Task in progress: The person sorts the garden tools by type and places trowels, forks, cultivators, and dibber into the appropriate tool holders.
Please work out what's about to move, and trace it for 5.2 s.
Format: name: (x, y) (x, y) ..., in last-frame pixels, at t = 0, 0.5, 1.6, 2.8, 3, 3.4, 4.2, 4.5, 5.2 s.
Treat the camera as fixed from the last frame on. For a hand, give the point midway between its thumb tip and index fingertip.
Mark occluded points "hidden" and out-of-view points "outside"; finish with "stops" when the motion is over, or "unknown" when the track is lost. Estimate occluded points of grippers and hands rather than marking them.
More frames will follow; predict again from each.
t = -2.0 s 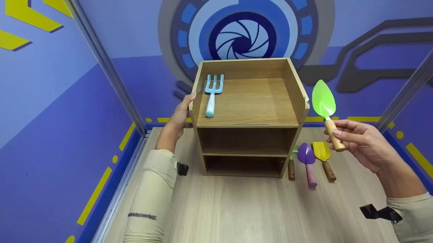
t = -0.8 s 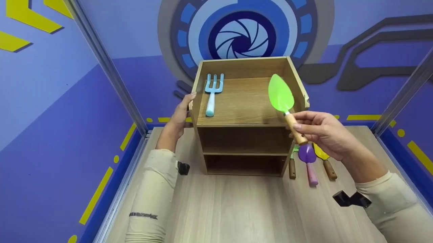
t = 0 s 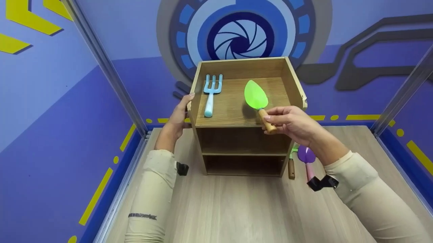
green trowel with wooden handle: (260, 107) (258, 105) (248, 101) (246, 94) stops
right hand: (265, 120) (260, 116) (250, 108) (248, 98) stops

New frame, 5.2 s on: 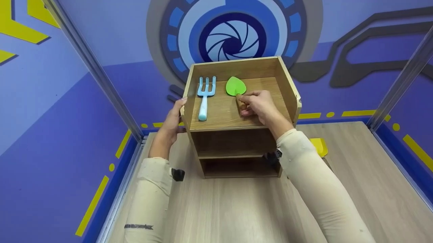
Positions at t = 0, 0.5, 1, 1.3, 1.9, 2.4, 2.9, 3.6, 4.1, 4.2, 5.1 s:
right hand: (240, 100) (242, 101) (246, 98) (249, 96) (258, 107) (305, 108) (332, 124) (336, 142) (336, 150) (336, 152) (330, 169)

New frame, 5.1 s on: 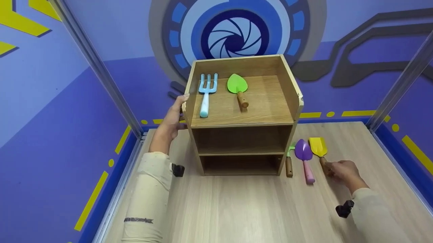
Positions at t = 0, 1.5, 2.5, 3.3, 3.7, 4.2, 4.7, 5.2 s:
yellow shovel with wooden handle: (321, 156) (323, 157) (322, 156) (320, 138) (321, 132) (321, 123) (322, 118) (320, 113)
right hand: (329, 168) (322, 168) (323, 165) (324, 149) (327, 144) (327, 138) (327, 132) (329, 128)

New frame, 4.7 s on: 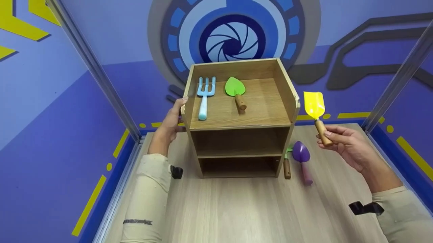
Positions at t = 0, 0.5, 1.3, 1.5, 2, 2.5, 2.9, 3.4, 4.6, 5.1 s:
yellow shovel with wooden handle: (317, 117) (318, 112) (317, 110) (316, 109) (311, 106) (303, 104) (294, 104) (279, 110) (269, 112) (267, 109)
right hand: (323, 134) (325, 129) (326, 127) (325, 127) (322, 123) (313, 122) (303, 122) (290, 127) (276, 121) (274, 118)

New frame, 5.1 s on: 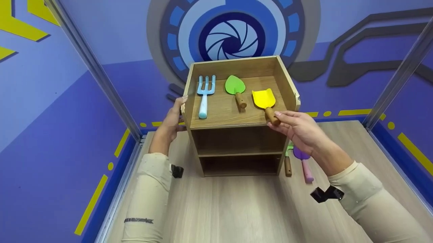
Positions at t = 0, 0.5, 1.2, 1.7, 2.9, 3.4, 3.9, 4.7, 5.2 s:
yellow shovel with wooden handle: (267, 107) (267, 105) (265, 102) (264, 99) (263, 92) (262, 90) stops
right hand: (275, 116) (274, 114) (270, 112) (266, 110) (266, 100) (267, 99) (266, 98) (268, 103) (268, 109)

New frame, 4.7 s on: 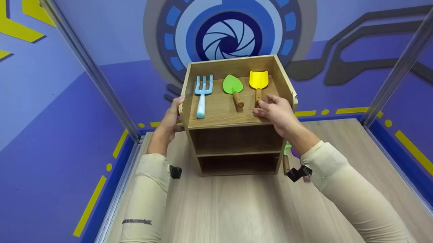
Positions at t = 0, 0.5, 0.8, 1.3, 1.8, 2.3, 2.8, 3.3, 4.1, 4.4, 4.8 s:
right hand: (265, 102) (266, 108) (267, 116) (290, 125) (318, 130) (319, 149) (319, 163) (312, 168) (307, 171) (304, 171) (303, 173)

